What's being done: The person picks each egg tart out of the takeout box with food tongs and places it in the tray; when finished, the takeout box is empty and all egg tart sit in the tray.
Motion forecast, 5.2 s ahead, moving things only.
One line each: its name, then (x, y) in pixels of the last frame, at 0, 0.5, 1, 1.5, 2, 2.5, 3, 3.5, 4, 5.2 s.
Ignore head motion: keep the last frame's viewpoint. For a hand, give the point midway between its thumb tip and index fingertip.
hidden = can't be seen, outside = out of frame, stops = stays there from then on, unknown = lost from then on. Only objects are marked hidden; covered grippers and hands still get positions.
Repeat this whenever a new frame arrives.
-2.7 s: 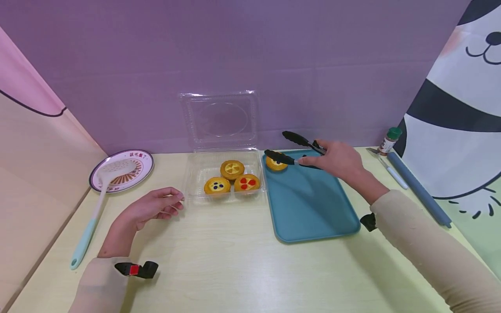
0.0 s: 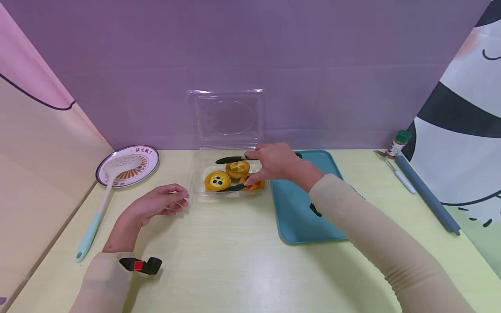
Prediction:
black food tongs: (249, 169) (247, 171) (245, 173) (244, 174) (245, 170) (250, 164) (267, 158) (293, 155) (321, 154) (339, 160)
egg tart with dark berries: (218, 181) (217, 181) (216, 182) (216, 181) (215, 175) (218, 168) (234, 158) (259, 151) (288, 148) (311, 156)
right hand: (239, 169) (235, 171) (232, 172) (234, 173) (235, 169) (241, 164) (259, 157) (286, 155) (316, 155) (329, 159)

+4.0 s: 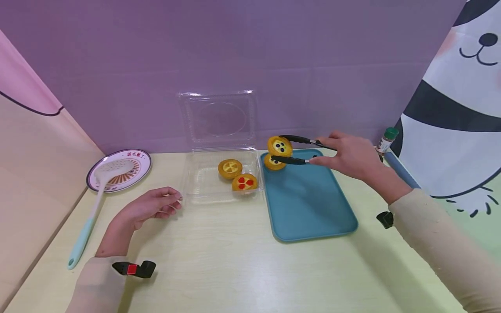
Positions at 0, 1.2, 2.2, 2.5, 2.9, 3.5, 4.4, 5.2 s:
black food tongs: (312, 152) (330, 157) (329, 158) (326, 157) (326, 158) (324, 159) (316, 151) (272, 162)
egg tart with dark berries: (279, 147) (303, 154) (303, 158) stops
right hand: (307, 153) (320, 157) (318, 158) (316, 158) (314, 159) (314, 158) (308, 149) (266, 159)

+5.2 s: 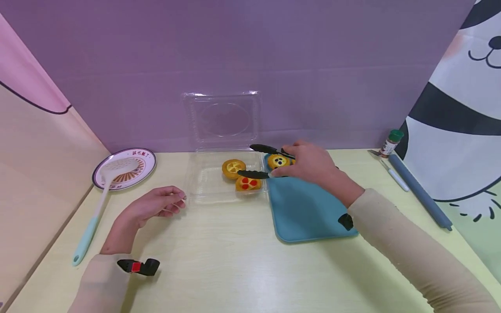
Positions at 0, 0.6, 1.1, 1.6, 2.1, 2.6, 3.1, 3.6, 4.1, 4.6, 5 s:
black food tongs: (276, 163) (263, 168) (259, 169) (258, 169) (258, 170) (257, 169) (258, 169) (254, 166) (255, 164) (258, 160) (264, 157)
egg tart with yellow fruit: (233, 169) (233, 169) (233, 169) (233, 169) (233, 169) (234, 168) (233, 166) (230, 163) (231, 159) (233, 155) (238, 151)
right hand: (270, 160) (255, 165) (249, 169) (249, 167) (249, 172) (249, 172) (247, 166) (245, 163) (246, 160) (249, 158) (257, 154)

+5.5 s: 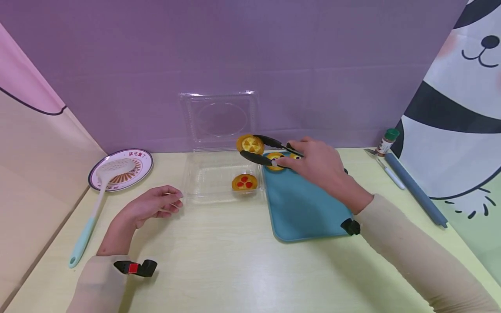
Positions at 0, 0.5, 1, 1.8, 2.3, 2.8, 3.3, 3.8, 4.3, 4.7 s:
black food tongs: (279, 154) (304, 163) (318, 174) (313, 184) (310, 186) (310, 185) (311, 186) (311, 185) (311, 184) (315, 178)
egg tart with yellow fruit: (250, 145) (274, 153) (288, 164) (285, 179) (283, 180) stops
right hand: (276, 153) (301, 163) (314, 173) (307, 182) (303, 182) (304, 182) (305, 183) (305, 183) (306, 180) (310, 175)

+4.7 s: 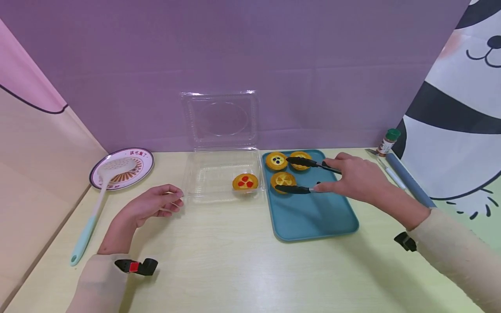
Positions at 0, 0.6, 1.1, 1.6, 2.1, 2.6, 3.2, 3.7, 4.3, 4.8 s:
black food tongs: (316, 177) (298, 163) (282, 163) (274, 164) (266, 162) (261, 166) (259, 169) (258, 171) (259, 168) (266, 161)
egg tart with red fruit: (245, 183) (245, 183) (245, 183) (244, 181) (233, 173) (235, 171) (235, 171) (235, 171) (234, 167) (240, 158)
right hand: (311, 175) (291, 163) (272, 164) (261, 164) (255, 160) (252, 163) (250, 165) (248, 167) (250, 165) (260, 158)

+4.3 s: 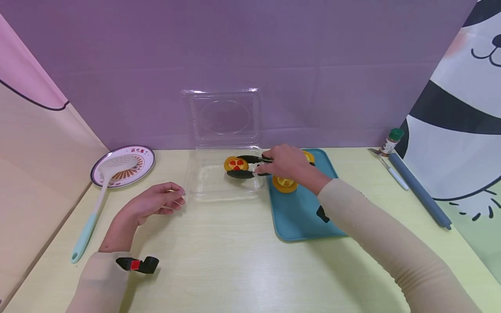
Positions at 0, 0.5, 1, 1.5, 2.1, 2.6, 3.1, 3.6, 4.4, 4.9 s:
black food tongs: (261, 167) (269, 160) (292, 159) (325, 161) (339, 176) (338, 183) (337, 184) (337, 185) (348, 181) (370, 170)
egg tart with red fruit: (236, 165) (242, 156) (263, 152) (294, 152) (311, 170) (312, 178) stops
right hand: (252, 163) (262, 157) (287, 156) (319, 158) (332, 174) (330, 181) (330, 182) (330, 182) (341, 177) (364, 168)

